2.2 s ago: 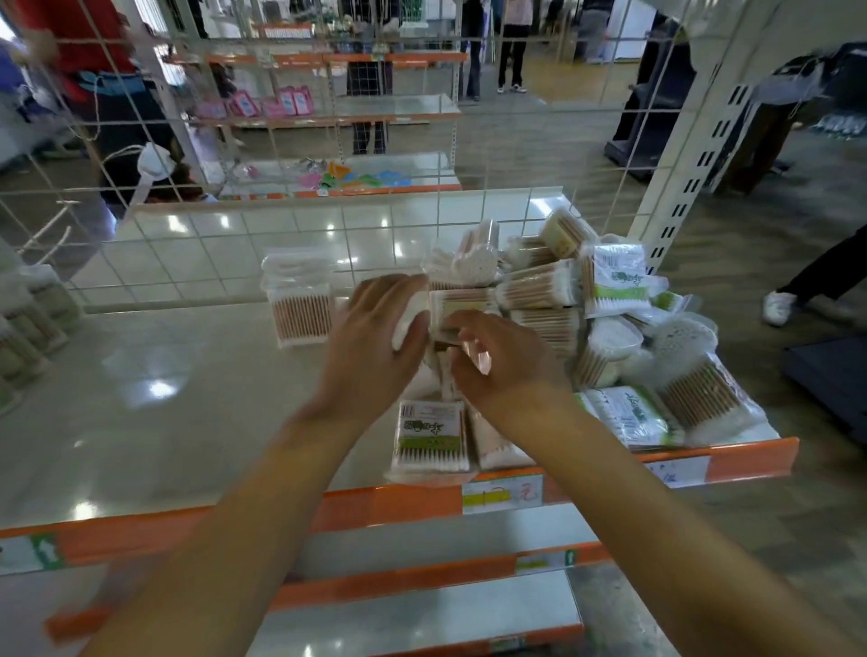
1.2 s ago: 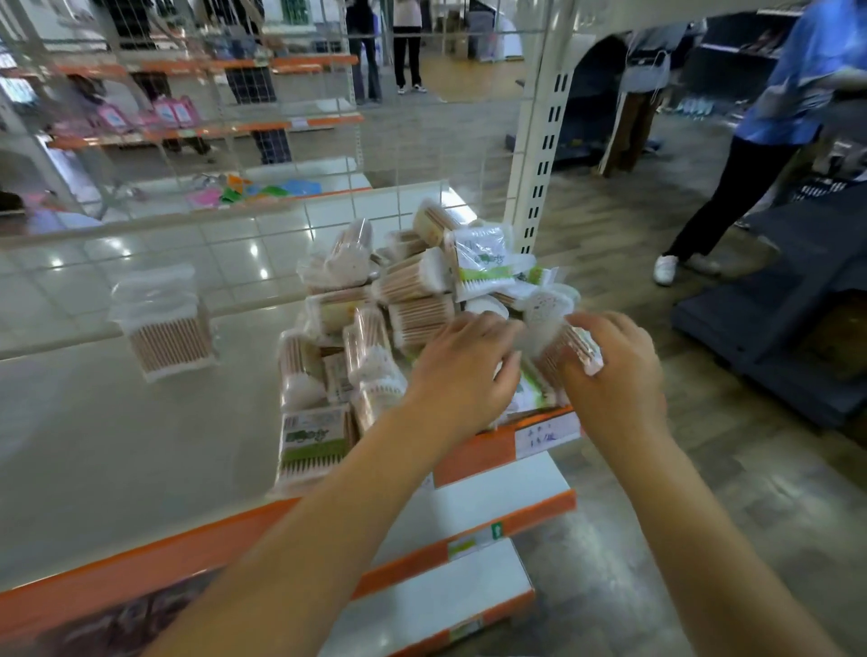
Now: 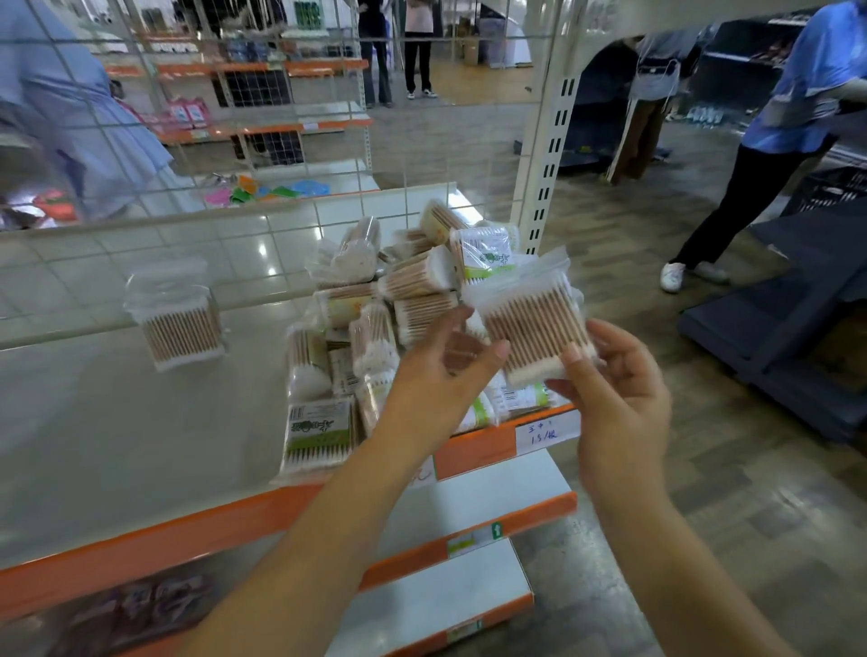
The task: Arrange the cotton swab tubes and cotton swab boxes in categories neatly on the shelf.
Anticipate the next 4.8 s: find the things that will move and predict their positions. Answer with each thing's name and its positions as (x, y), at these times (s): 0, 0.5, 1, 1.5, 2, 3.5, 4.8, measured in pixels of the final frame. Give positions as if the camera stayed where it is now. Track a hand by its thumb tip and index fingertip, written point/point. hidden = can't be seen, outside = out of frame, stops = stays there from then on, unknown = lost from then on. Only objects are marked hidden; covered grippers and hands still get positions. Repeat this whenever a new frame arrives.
flat clear bag of cotton swabs: (532, 322) (444, 341) (248, 313) (175, 338) stops
left hand: (513, 340)/(487, 302) (416, 358)/(402, 311) (228, 329)/(199, 282) (151, 355)/(136, 318) (151, 355)/(147, 327) (307, 281)/(311, 254) (318, 284)/(308, 243)
right hand: (567, 349)/(580, 324) (472, 378)/(486, 352) (380, 365)/(371, 329) (312, 377)/(310, 350) (311, 383)/(310, 372) (365, 269)/(333, 229) (365, 275)/(378, 218)

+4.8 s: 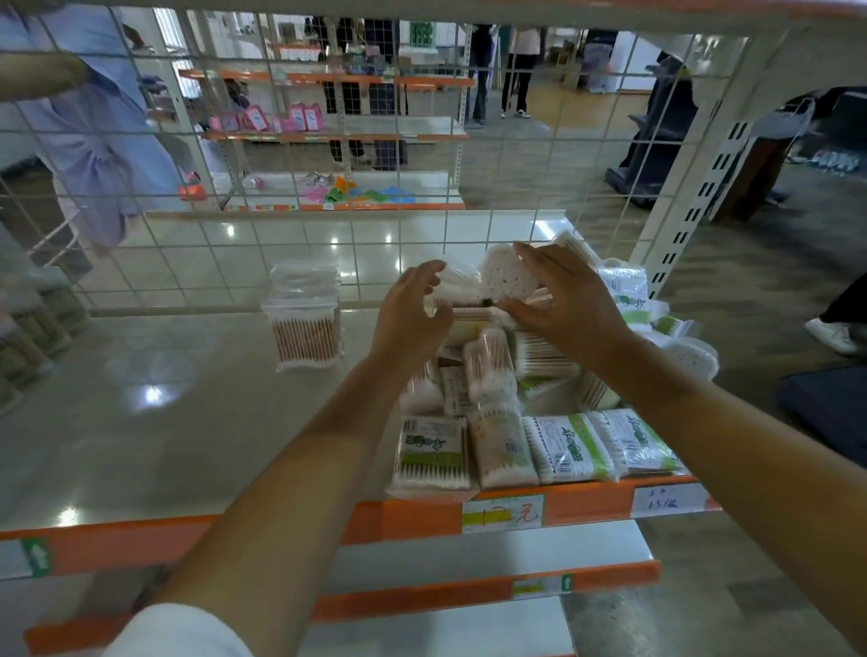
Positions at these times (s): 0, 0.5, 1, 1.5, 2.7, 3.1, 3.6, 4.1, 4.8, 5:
round cotton swab tube with yellow label: (508, 274) (513, 359) (522, 424) (458, 445) outside outside outside outside outside outside
left hand: (446, 301)/(442, 260) (489, 394)/(501, 336) (513, 473)/(508, 391) (485, 458)/(473, 376) outside outside outside outside outside outside
right hand: (500, 302)/(520, 246) (545, 350)/(537, 289) (570, 395)/(528, 351) (476, 422)/(461, 371) (80, 422)/(80, 368) (70, 412)/(73, 360) (55, 425)/(59, 376) (60, 433)/(66, 384) (45, 442)/(48, 393) (41, 445)/(45, 395)

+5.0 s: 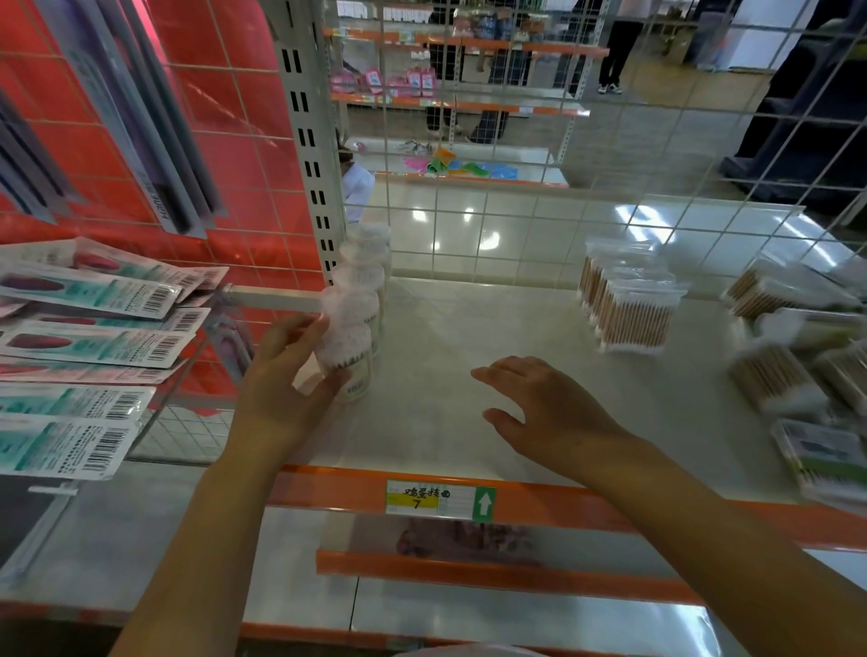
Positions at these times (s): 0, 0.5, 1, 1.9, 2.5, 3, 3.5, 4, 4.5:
left hand: (339, 372)/(323, 319) (340, 369)/(321, 305) (490, 357)/(487, 328) (848, 430)/(815, 411) outside outside outside outside outside
right hand: (477, 401)/(461, 353) (474, 404)/(458, 353) (518, 359)/(504, 309) outside/(858, 399) outside outside outside outside outside

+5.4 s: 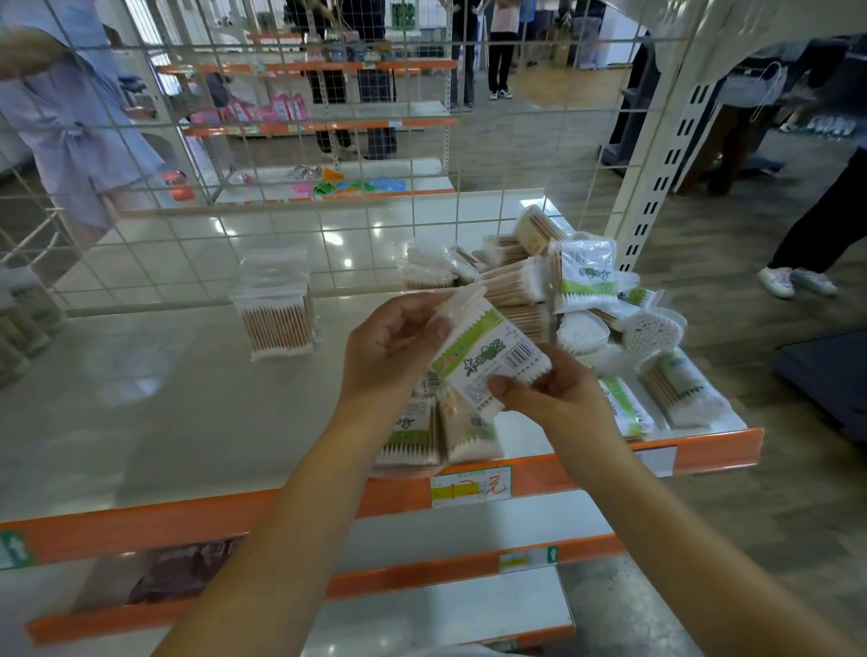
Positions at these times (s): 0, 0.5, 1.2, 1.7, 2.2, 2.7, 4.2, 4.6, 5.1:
flat cotton swab bag with green label: (485, 352) (475, 335) (482, 328) (480, 345) (411, 365) (297, 360) (273, 331) stops
left hand: (452, 323)/(450, 297) (478, 374)/(455, 322) (491, 361)/(479, 316) (479, 371)/(421, 289) (396, 379)/(383, 337) (287, 364)/(278, 332) (254, 336)/(241, 314) (334, 309)/(332, 286) (531, 293)/(537, 270)
right hand: (489, 387)/(496, 363) (472, 369)/(480, 349) (474, 345)/(477, 314) (491, 368)/(496, 324) (439, 369)/(432, 348) (410, 373)/(409, 343) (404, 399)/(409, 384) (464, 376)/(464, 359) (603, 266)/(578, 239)

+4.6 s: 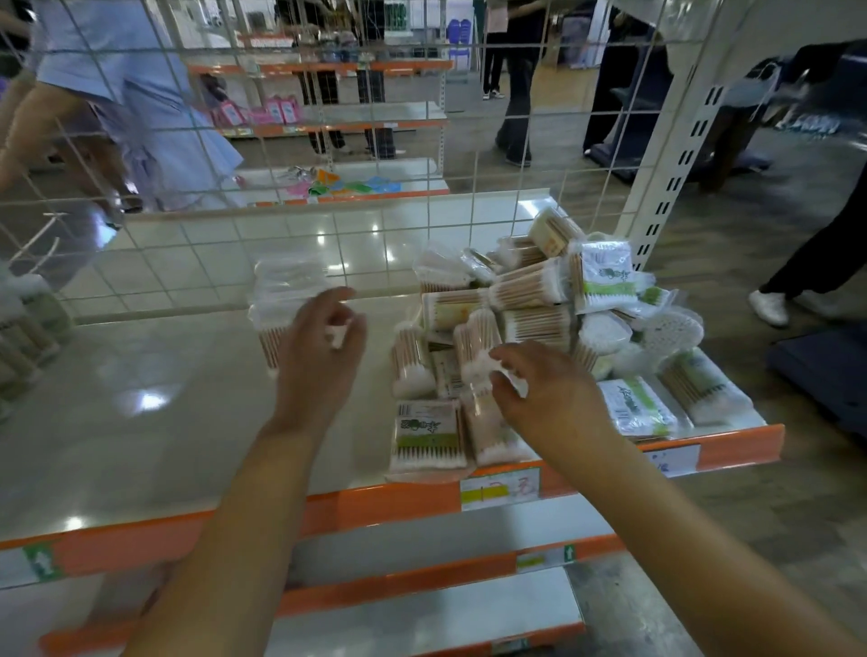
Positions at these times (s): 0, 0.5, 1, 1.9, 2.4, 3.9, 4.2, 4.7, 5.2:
flat cotton swab bag with green label: (604, 275) (604, 275) (588, 266) (605, 254) (568, 314) (522, 319) (533, 334) (463, 371) (305, 343)
left hand: (360, 314)/(357, 291) (556, 295)/(561, 272) (552, 280)/(560, 266) (541, 278)/(554, 256) (530, 311)/(512, 288) (530, 363)/(517, 328) (515, 375)/(522, 344) (445, 379)/(435, 342) (295, 354)/(291, 329)
right hand: (493, 379)/(490, 362) (626, 267)/(600, 240) (591, 258)/(576, 251) (633, 246)/(630, 236) (581, 334)/(601, 311) (517, 367)/(532, 309) (528, 348)/(541, 313) (482, 361)/(478, 337) (428, 377)/(420, 339)

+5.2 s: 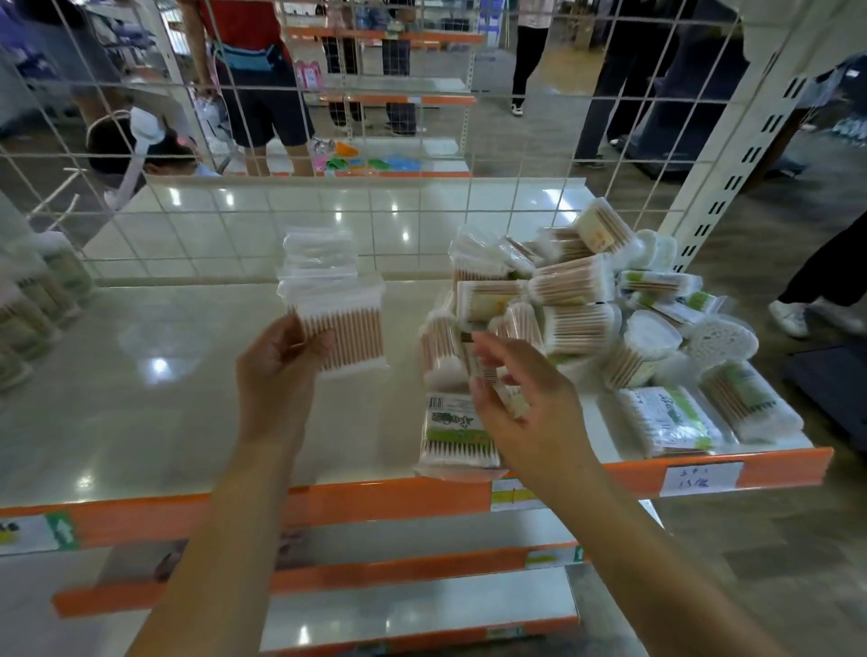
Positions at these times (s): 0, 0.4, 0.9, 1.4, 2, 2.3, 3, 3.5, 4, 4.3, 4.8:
flat cotton swab bag with green label: (341, 326) (326, 334) stops
round cotton swab tube with yellow label: (642, 350) (642, 350) (642, 350) (642, 350) (642, 350) (642, 350) (642, 350) (651, 344) (652, 340) (638, 356) (625, 363)
left hand: (328, 337)/(327, 311) (313, 336)/(308, 314) (307, 341)/(300, 320) (299, 340)/(292, 318) (301, 338)/(292, 321) (282, 329)/(253, 306) (596, 333)/(608, 311) (645, 366)/(637, 305) (669, 346)/(638, 286) (656, 357)/(616, 287) (640, 405)/(609, 309)
right hand: (475, 374)/(465, 333) (442, 415)/(430, 391) (448, 425)/(438, 405) (454, 418)/(442, 398) (438, 429)/(429, 410) (481, 420)/(462, 399) (655, 378)/(672, 314) (672, 379)/(685, 312) (678, 366)/(707, 322) (665, 403)/(661, 349) (664, 432)/(636, 366)

